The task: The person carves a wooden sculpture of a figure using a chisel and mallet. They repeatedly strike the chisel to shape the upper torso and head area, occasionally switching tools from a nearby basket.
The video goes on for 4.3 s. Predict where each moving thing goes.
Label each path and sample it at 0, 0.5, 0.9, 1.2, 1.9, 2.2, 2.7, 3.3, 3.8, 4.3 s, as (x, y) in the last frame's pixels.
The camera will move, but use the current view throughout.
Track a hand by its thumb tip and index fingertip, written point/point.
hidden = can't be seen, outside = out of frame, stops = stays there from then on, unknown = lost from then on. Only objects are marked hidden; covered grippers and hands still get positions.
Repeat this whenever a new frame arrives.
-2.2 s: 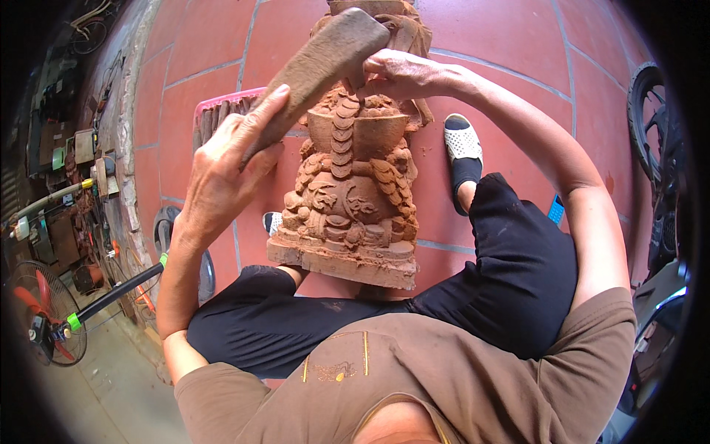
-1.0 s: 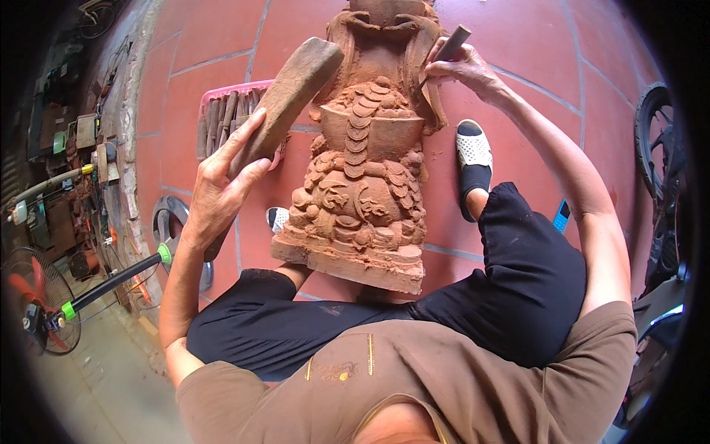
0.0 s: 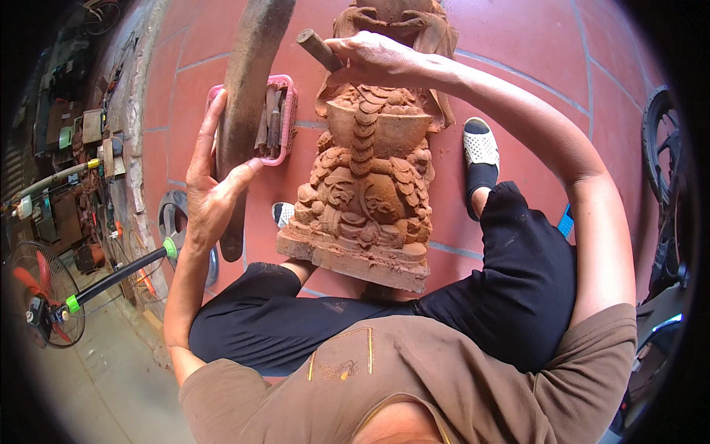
long wooden mallet: (241, 117) (243, 113) (245, 115) (248, 119) (251, 120) (249, 121) (244, 121) (257, 113) (260, 117) (265, 120)
wooden-handled chisel: (332, 61) (329, 66) (327, 68) (321, 68) (323, 67) (327, 64) (352, 62) (354, 58) (353, 61) (376, 50)
left hand: (254, 160)/(221, 95) (258, 160)/(225, 93) (260, 159)/(229, 94) (259, 158)/(232, 95) (253, 156)/(226, 93) (254, 157)/(230, 95) (255, 162)/(227, 95) (266, 163)/(242, 91) (264, 160)/(248, 90) (269, 167)/(253, 95)
right hand: (329, 81)/(339, 64) (327, 85)/(326, 67) (323, 86)/(331, 71) (322, 87)/(330, 73) (321, 85)/(331, 70) (326, 81)/(336, 68) (348, 75)/(351, 67) (348, 74)/(351, 65) (348, 74)/(351, 66) (367, 63)/(357, 52)

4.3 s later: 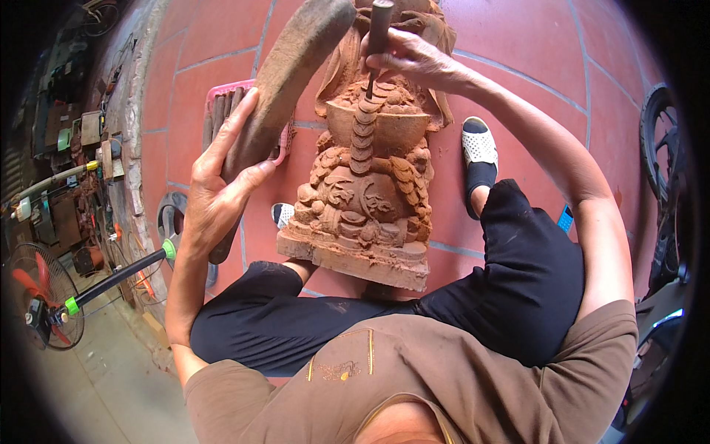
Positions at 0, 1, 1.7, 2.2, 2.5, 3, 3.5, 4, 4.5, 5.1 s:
long wooden mallet: (266, 119) (269, 103) (277, 103) (262, 101) (275, 102) (279, 99) (283, 96) (274, 106) (284, 102) (308, 99)
wooden-handled chisel: (376, 50) (366, 67) (366, 65) (381, 55) (374, 62) (372, 63) (374, 66) (406, 61) (393, 62) (393, 71)
left hand: (270, 165)/(254, 94) (272, 162)/(255, 82) (274, 156)/(267, 80) (260, 153)/(243, 76) (277, 160)/(259, 80) (282, 154)/(266, 75) (283, 154)/(274, 77) (271, 156)/(261, 84) (282, 157)/(271, 80) (297, 156)/(295, 77)
right hand: (367, 63)/(357, 52) (364, 79)/(359, 73) (360, 81)/(358, 71) (371, 75)/(367, 64) (365, 80)/(365, 70) (366, 83)/(367, 73) (368, 85)/(370, 74) (396, 76)/(393, 68) (384, 81)/(381, 71) (388, 88)/(381, 76)

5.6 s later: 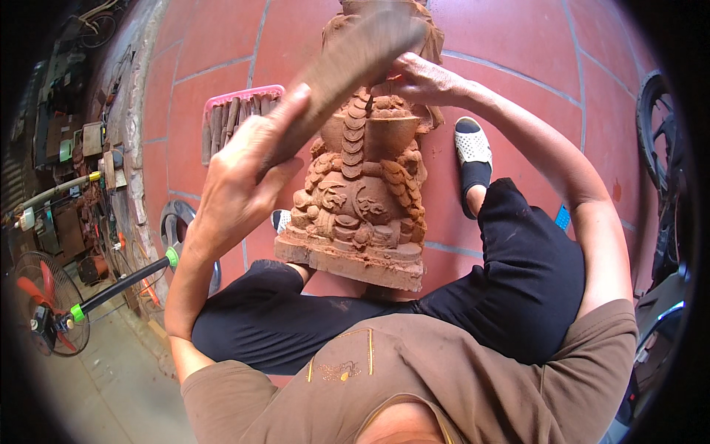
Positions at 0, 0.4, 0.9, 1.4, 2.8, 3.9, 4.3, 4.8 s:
long wooden mallet: (308, 113) (266, 117) (247, 132) (232, 146) (271, 210) (269, 211) (264, 215) (255, 213)
wooden-handled chisel: (372, 84) (404, 61) (349, 83) (348, 100) (296, 115) (291, 116) (289, 116) (299, 112)
left hand: (288, 164)/(297, 93) (266, 165)/(254, 97) (250, 175)/(233, 113) (235, 197)/(209, 129) (305, 241)/(250, 215) (286, 229)/(238, 204) (285, 228)/(241, 204) (280, 233)/(231, 210)
right hand: (373, 91)/(366, 79) (394, 76)/(390, 69) (346, 104)/(343, 89) (348, 119)/(343, 105) (311, 137)/(307, 116) (307, 135)/(301, 117) (305, 132)/(300, 115) (311, 129)/(310, 112)

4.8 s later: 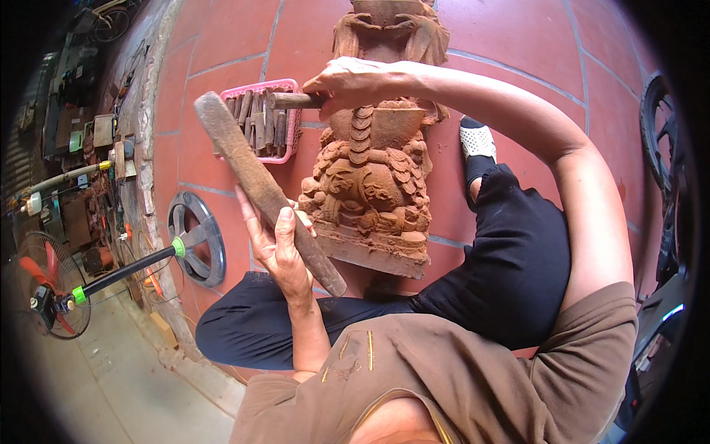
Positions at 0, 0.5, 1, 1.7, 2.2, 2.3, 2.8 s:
long wooden mallet: (264, 191) (278, 185) (283, 188) (275, 181) (280, 180) (279, 178) (296, 177)
wooden-handled chisel: (311, 101) (312, 106) (315, 105) (334, 93) (338, 101) stops
left hand: (288, 210)/(242, 188) (310, 208)/(260, 183) (304, 212)/(257, 183) (308, 214)/(253, 185) (314, 219)/(259, 188) (316, 220)/(259, 189) (329, 217)/(280, 185)
right hand: (322, 117)/(322, 101) (325, 120)/(325, 105) (327, 122)/(325, 105) (340, 112)/(332, 97) (347, 116)/(342, 103) stops

